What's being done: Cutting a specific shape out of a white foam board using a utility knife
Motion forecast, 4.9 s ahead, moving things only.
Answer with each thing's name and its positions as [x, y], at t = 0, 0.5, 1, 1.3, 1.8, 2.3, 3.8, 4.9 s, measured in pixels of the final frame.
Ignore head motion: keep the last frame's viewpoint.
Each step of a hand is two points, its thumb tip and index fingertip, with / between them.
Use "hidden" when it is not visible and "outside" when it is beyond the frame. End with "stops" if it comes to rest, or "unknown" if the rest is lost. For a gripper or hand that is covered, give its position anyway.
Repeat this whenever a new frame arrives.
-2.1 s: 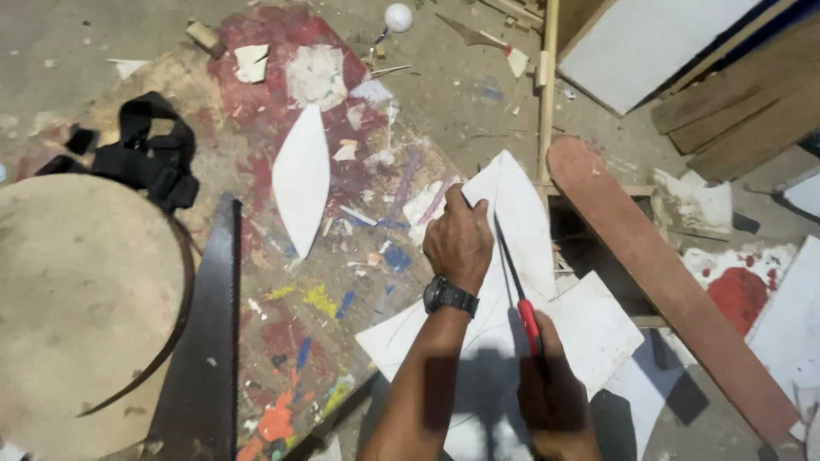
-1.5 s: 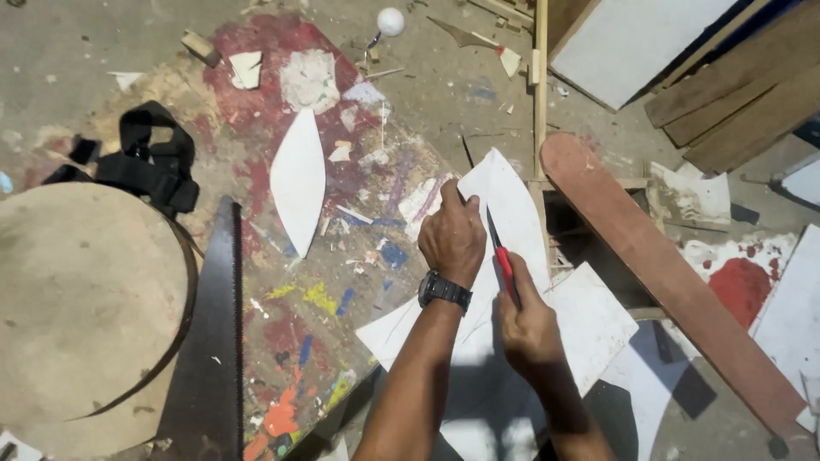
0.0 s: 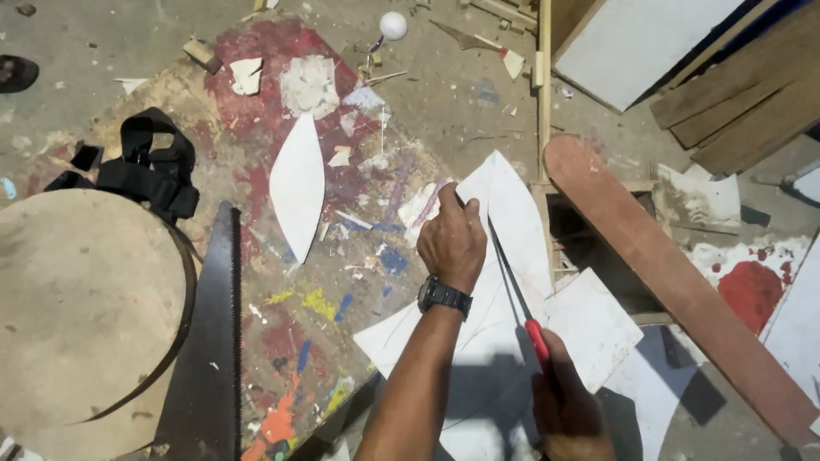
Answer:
red-handled saw knife: [532, 325] [506, 257] [499, 253] [501, 246] [526, 304] [511, 263] [538, 324] [531, 306]
left hand: [475, 204]/[454, 188] [475, 204]/[454, 188] [475, 209]/[445, 182] [478, 206]/[468, 222] [482, 201]/[475, 221] stops
right hand: [542, 376]/[542, 330] [510, 299]/[519, 256] [501, 292]/[513, 254] [502, 287]/[513, 249] [534, 351]/[541, 306] [520, 307]/[522, 264] [551, 400]/[557, 351] [545, 365]/[551, 318]

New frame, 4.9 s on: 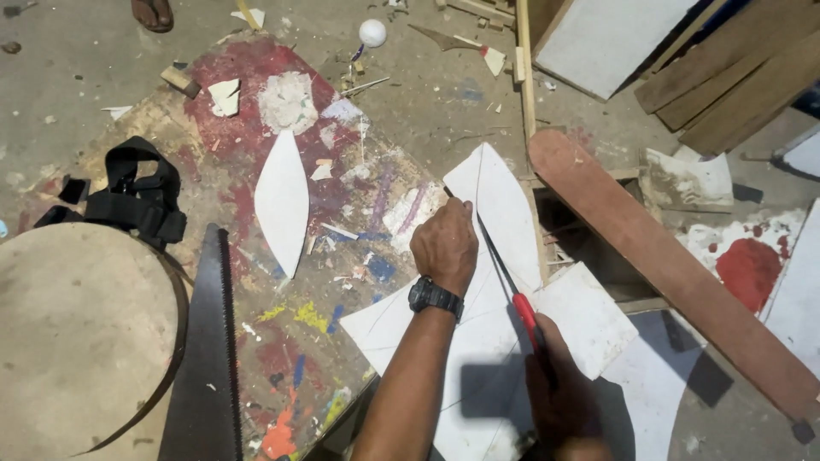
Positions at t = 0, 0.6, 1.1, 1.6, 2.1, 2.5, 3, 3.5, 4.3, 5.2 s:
red-handled saw knife: [519, 301] [504, 262] [499, 254] [530, 287] [512, 273] [509, 254] [510, 266] [518, 264] [516, 259] [533, 303]
right hand: [537, 359]/[540, 312] [514, 324]/[523, 279] [508, 306]/[518, 262] [546, 356]/[554, 312] [524, 322]/[528, 279] [520, 311]/[524, 269] [512, 319]/[519, 276] [534, 316]/[538, 274] [525, 306]/[526, 269] [555, 366]/[554, 325]

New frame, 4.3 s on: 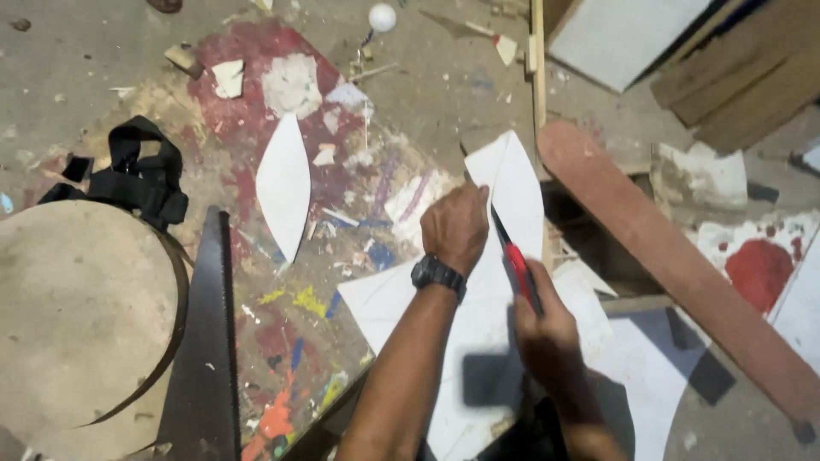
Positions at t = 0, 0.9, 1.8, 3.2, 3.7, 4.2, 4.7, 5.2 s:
red-handled saw knife: [512, 252] [529, 297] [539, 325] [524, 282] [540, 306] [514, 268] [521, 270] [534, 294]
right hand: [520, 299]/[523, 263] [549, 361]/[549, 319] [558, 385]/[561, 342] [539, 330]/[538, 297] [561, 378]/[559, 336] [525, 321]/[528, 281] [539, 323]/[546, 284] [552, 351]/[558, 310]

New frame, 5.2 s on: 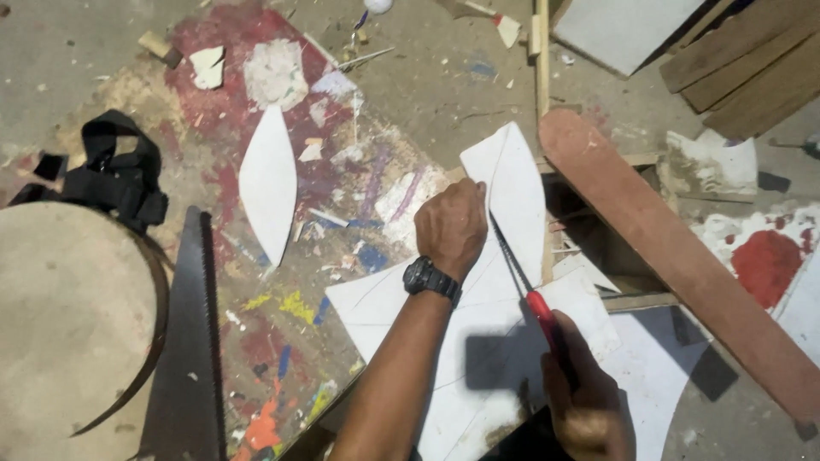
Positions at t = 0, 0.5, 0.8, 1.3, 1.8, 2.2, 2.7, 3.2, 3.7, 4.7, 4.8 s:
red-handled saw knife: [534, 298] [518, 282] [524, 284] [516, 259] [505, 228] [511, 224] [517, 231] [519, 229] [523, 228] [525, 234] [533, 235]
large white foam board with traced outlines: [474, 297] [484, 302] [483, 303] [485, 293] [485, 267] [476, 263] [472, 269] [479, 273] stops
left hand: [482, 188]/[471, 207] [481, 186]/[471, 207] [479, 188]/[472, 208] [483, 187]/[474, 208] [486, 160]/[472, 175] [494, 156]/[480, 168] [504, 160]/[486, 169] [500, 162]/[488, 178] [503, 160]/[492, 178] stops
right hand: [552, 360]/[559, 316] [529, 339]/[535, 294] [533, 331]/[543, 287] [523, 314]/[536, 276] [505, 286]/[518, 238] [509, 285]/[524, 238] [508, 284]/[528, 240] [524, 288]/[521, 243] [529, 279]/[532, 240] [531, 284]/[534, 243] [536, 283]/[536, 245]

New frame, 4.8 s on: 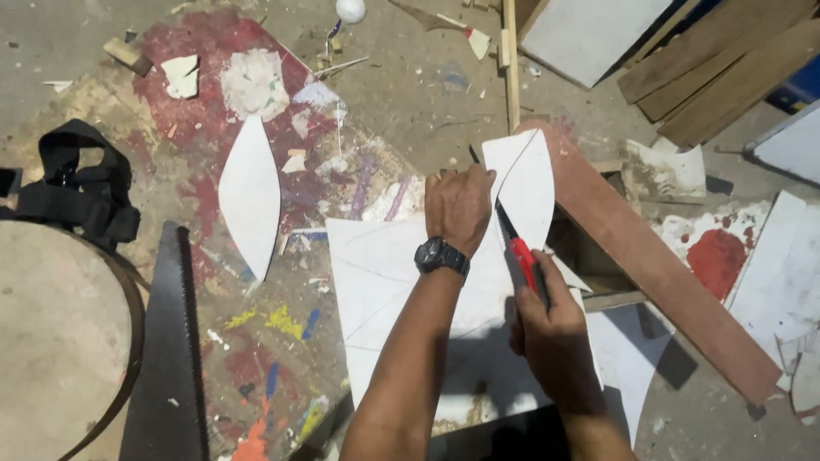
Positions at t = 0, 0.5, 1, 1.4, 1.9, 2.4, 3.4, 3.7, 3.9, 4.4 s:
red-handled saw knife: [519, 246] [506, 239] [512, 254] [515, 255] [527, 263] [540, 282] [528, 270] [524, 257] [546, 283] [557, 335]
large white foam board with traced outlines: [466, 282] [468, 281] [478, 295] [480, 294] [488, 300] [483, 299] [488, 295] [488, 300] [488, 291] [491, 310]
left hand: [488, 175]/[478, 193] [482, 177]/[475, 189] [486, 188]/[479, 203] [489, 190]/[483, 207] [491, 199]/[489, 212] [489, 197]/[486, 216] [484, 201]/[488, 216] [496, 197]/[489, 216] stops
right hand: [525, 293]/[521, 255] [515, 285]/[521, 248] [520, 301]/[524, 260] [527, 305]/[525, 264] [540, 314]/[540, 273] [556, 334]/[543, 290] [538, 319]/[541, 279] [531, 299]/[532, 268] [552, 336]/[543, 292] [568, 396]/[571, 350]

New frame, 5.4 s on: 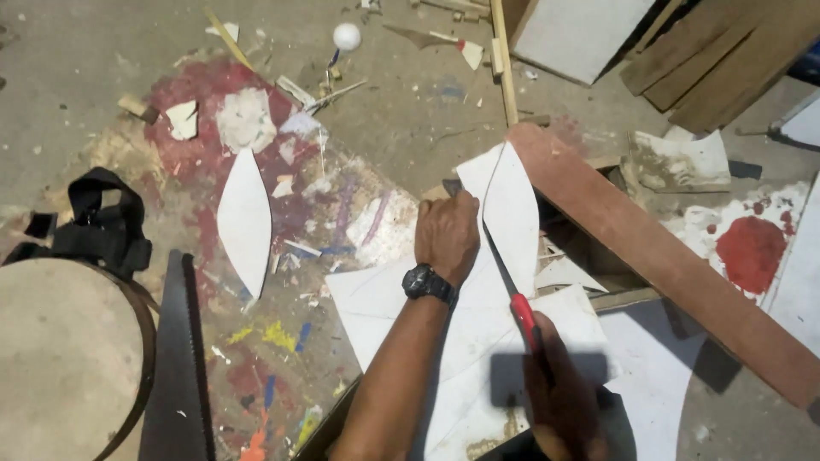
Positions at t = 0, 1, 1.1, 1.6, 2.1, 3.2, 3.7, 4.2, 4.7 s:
red-handled saw knife: [519, 302] [542, 324] [536, 324] [513, 277] [510, 263] [570, 371] [524, 294] [527, 285] [561, 342]
right hand: [534, 351]/[543, 312] [560, 396]/[565, 348] [547, 374]/[557, 330] [525, 325]/[534, 285] [527, 310]/[528, 282] [600, 408]/[606, 428] [540, 350]/[544, 306] [548, 347]/[545, 307] [601, 392]/[586, 361]

